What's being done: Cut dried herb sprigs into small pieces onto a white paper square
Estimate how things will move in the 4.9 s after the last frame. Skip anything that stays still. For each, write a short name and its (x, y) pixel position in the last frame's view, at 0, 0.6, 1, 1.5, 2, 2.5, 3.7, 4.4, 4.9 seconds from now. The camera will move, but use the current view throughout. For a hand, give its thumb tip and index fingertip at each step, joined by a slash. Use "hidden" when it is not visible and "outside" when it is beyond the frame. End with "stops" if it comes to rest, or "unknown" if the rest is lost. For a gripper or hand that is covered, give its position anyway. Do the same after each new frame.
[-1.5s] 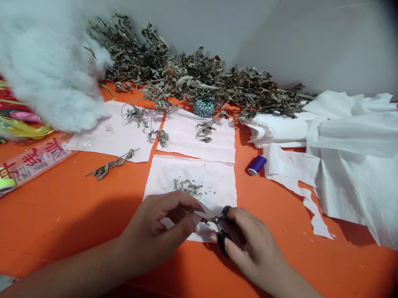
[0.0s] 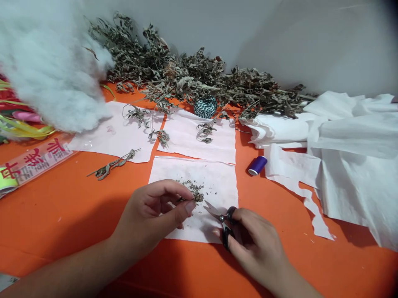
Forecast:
small black-handled scissors: (223, 219) (223, 213) (221, 209) (218, 211) (217, 212) (217, 212) (218, 213) (219, 213) (217, 217)
dried herb sprig: (193, 197) (194, 200) (190, 192) (189, 192) (187, 194) (189, 199) (188, 203) (184, 201) (183, 203)
left hand: (195, 204)/(193, 201) (195, 204)/(200, 200) (192, 195)/(195, 192) (193, 192)/(191, 190) (189, 197)/(190, 189) (193, 202)/(196, 184) (193, 206)/(201, 196) (192, 203)/(200, 203) (194, 205)/(200, 205)

